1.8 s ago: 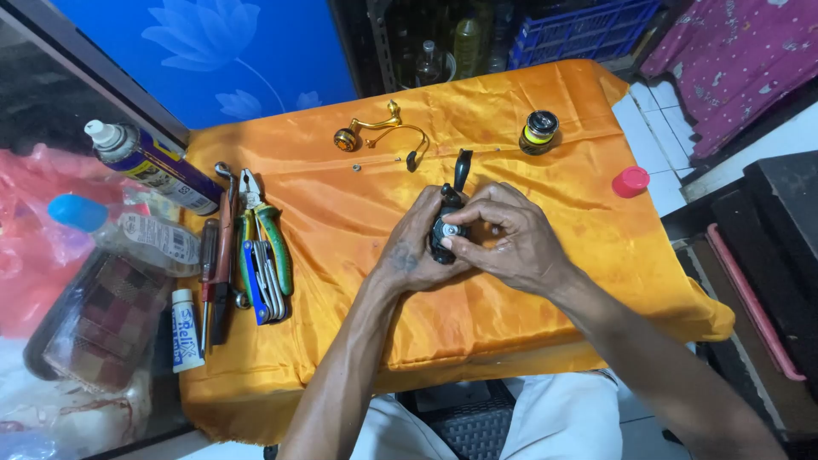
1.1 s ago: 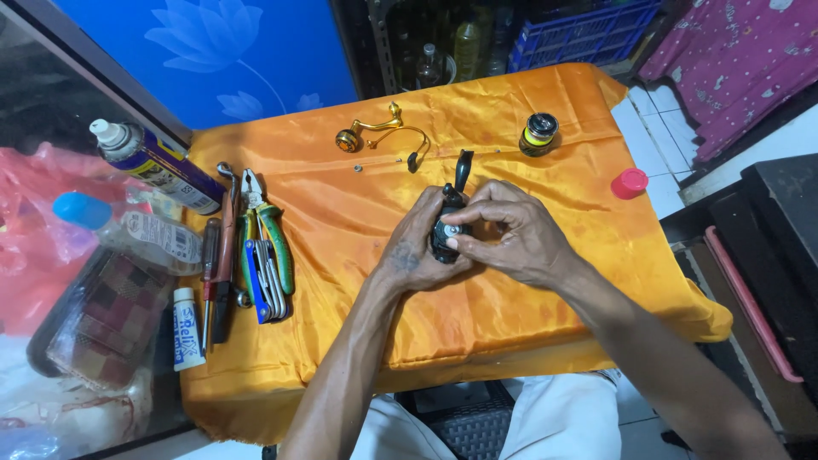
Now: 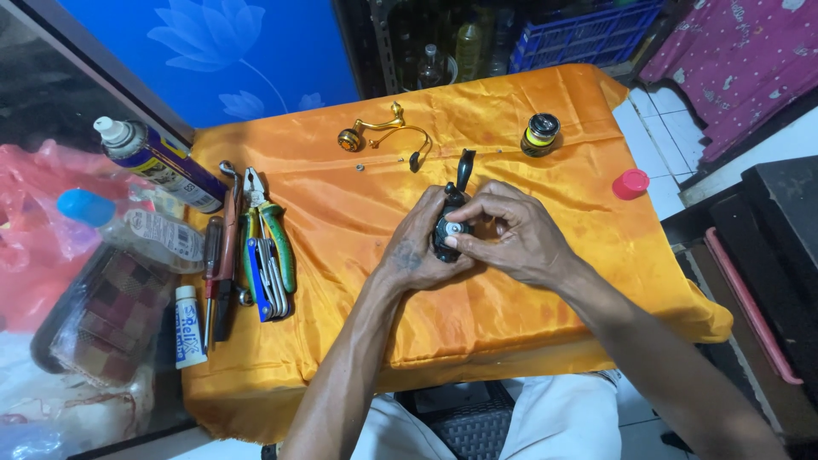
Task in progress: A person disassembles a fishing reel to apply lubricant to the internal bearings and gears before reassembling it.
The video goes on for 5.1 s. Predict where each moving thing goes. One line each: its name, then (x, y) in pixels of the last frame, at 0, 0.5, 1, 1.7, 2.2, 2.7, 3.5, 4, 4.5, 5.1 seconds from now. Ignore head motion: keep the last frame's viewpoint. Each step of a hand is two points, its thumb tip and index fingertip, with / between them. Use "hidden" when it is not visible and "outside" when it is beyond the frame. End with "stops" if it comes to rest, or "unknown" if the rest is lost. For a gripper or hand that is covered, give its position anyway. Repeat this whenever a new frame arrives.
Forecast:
black fishing reel body: (447, 225) (447, 225) (448, 224) (448, 224) (446, 217) (443, 215) (431, 201) (422, 202) stops
silver-white ring bearing: (452, 229) (454, 227) (453, 228) (453, 226) (449, 210) (448, 204) (429, 182) (421, 179) stops
left hand: (473, 254)/(468, 205) (471, 252)/(465, 204) (477, 257)/(468, 205) (476, 254)/(466, 208) (475, 242)/(461, 209) (473, 235)/(460, 217) (446, 204)/(443, 215) (430, 193)/(440, 210) (431, 197)/(441, 210) (432, 201)/(439, 214)
right hand: (449, 242)/(448, 219) (454, 242)/(447, 217) (447, 245)/(451, 217) (449, 247)/(448, 209) (465, 213)/(455, 192) (454, 207)/(447, 195) (436, 182)/(428, 177) (427, 178)/(420, 175) (426, 178)/(420, 172) (422, 183)/(415, 178)

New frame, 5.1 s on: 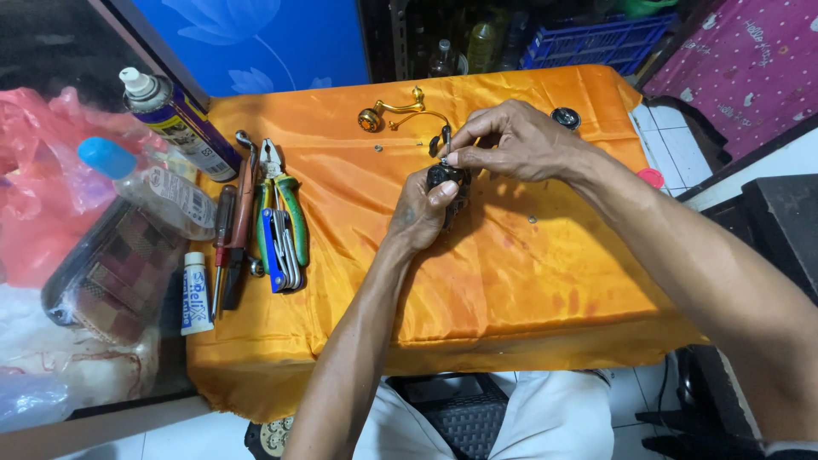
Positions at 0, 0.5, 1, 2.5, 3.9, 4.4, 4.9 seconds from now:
black fishing reel body: (447, 181) (448, 181) (448, 179) (447, 182) (461, 194) (451, 190) (475, 187)
silver-white ring bearing: (446, 161) (449, 160) (448, 159) (447, 159) (544, 197) (538, 198) (536, 197)
left hand: (458, 180)/(460, 196) (461, 181)/(458, 197) (458, 178)/(462, 194) (457, 182)/(462, 193) (482, 223)/(468, 181) (475, 218)/(455, 169) (495, 222)/(476, 167)
right hand: (449, 160)/(442, 156) (452, 157)/(445, 157) (451, 157)/(444, 158) (447, 161)/(445, 163) (550, 202)/(544, 189) (547, 204)/(540, 188) (543, 223)/(537, 213)

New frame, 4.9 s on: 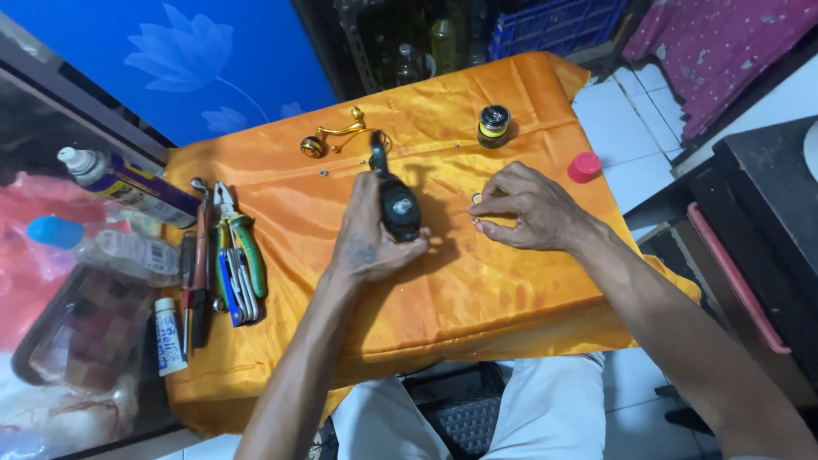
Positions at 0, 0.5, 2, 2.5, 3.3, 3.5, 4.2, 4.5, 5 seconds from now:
silver-white ring bearing: (477, 198) (477, 198) (477, 198) (477, 198) (476, 202) (456, 196) (396, 191) stops
small metal bushing ring: (476, 220) (469, 208) (407, 197) (411, 198) (411, 196) (412, 196) hidden hidden hidden
left hand: (422, 234)/(396, 184) (428, 228)/(408, 180) stops
right hand: (479, 225)/(473, 216) (471, 215)/(463, 209) (407, 200)/(400, 188) (442, 173)/(438, 155) (476, 210)/(473, 199) (459, 203)/(449, 192) (396, 195)/(388, 180) stops

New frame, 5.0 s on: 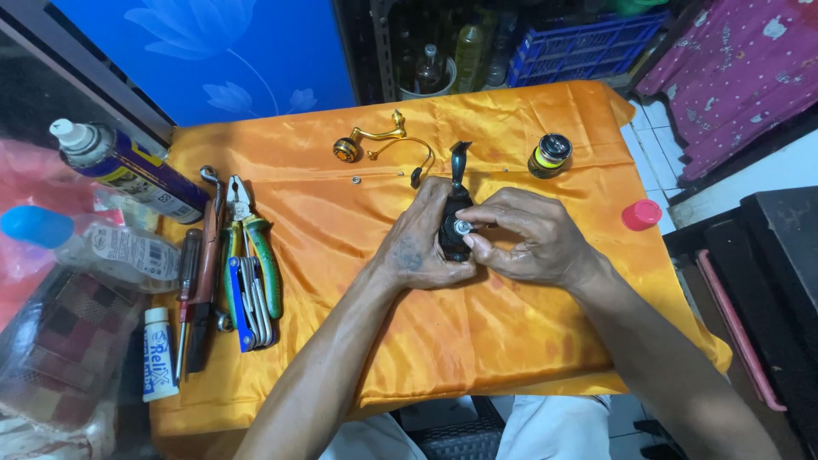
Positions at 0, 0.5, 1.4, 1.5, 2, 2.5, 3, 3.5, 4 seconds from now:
silver-white ring bearing: (463, 226) (462, 227) (464, 226) (464, 226) (464, 224) (473, 221) (478, 208) stops
left hand: (475, 259)/(466, 205) (474, 260)/(465, 206) (475, 261)/(466, 206) (475, 259)/(467, 207) (478, 259)/(467, 205) (486, 263)/(470, 200) (496, 251)/(462, 211) (484, 250)/(451, 212) (485, 251)/(451, 210)
right hand: (468, 234)/(459, 216) (468, 233)/(461, 214) (467, 234)/(462, 217) (467, 233)/(463, 217) (470, 232)/(463, 214) (476, 225)/(469, 210) (487, 209)/(478, 196) (489, 205)/(481, 190) (485, 210)/(481, 189)

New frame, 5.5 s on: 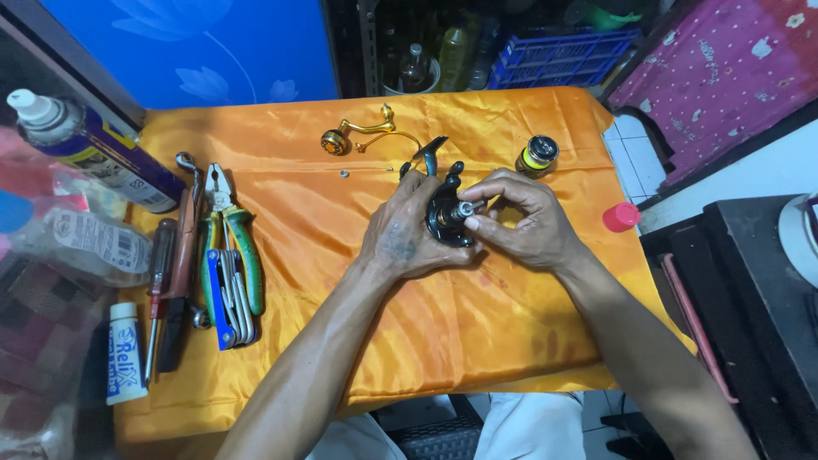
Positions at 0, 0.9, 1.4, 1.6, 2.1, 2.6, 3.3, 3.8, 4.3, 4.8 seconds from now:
black fishing reel body: (446, 212) (437, 206) (406, 195) (410, 214) (428, 210) (453, 233) (455, 231) (454, 227) (455, 226) (451, 221)
silver-white ring bearing: (465, 208) (501, 195) (490, 230) (483, 239) (484, 233) stops
small metal bushing ring: hidden hidden (406, 191) (410, 216) (429, 209) (461, 236) (470, 230) (471, 230) (473, 227) (518, 211)
left hand: (484, 256)/(455, 198) (471, 240)/(448, 183) (438, 222)/(414, 178) (444, 238)/(421, 191) (450, 243)/(429, 193) (474, 256)/(466, 210) (472, 250)/(462, 205) (472, 245)/(460, 207) stops
right hand: (464, 221)/(463, 197) (504, 208)/(502, 187) (496, 243)/(486, 227) (491, 252)/(480, 237) (492, 245)/(479, 230) (492, 229)/(481, 210) (472, 244)/(468, 216) (477, 234)/(469, 223) (480, 232)/(472, 219) (512, 217)/(513, 204)

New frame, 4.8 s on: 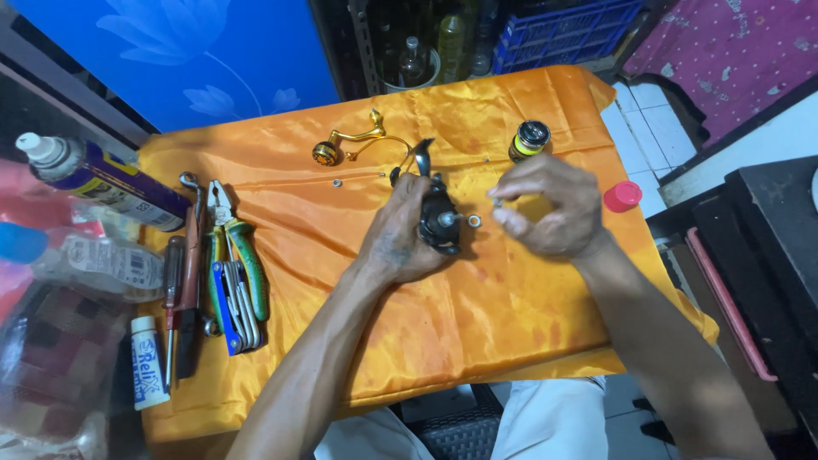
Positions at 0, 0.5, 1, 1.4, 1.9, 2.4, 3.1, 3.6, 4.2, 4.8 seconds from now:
black fishing reel body: (437, 216) (398, 208) (399, 206) (408, 208) (411, 206) (409, 205) (423, 208) (428, 212) (432, 217) (432, 217)
small metal bushing ring: (497, 202) (454, 216) (447, 213) (450, 204) (460, 182) (442, 208) (437, 209) (442, 213) (444, 220) (445, 219)
left hand: (458, 235)/(443, 199) (421, 221)/(401, 191) (418, 228)/(401, 190) (430, 228)/(414, 190) (428, 226)/(413, 189) (427, 226)/(413, 190) (438, 227)/(427, 190) (435, 230)/(430, 193) stops
right hand: (491, 208)/(492, 195) (458, 222)/(457, 214) (450, 219)/(446, 212) (448, 209)/(442, 196) (457, 189)/(457, 173) (451, 218)/(446, 204) (444, 212)/(438, 202) (448, 216)/(449, 214) (449, 226)/(449, 220) (450, 227)/(452, 220)

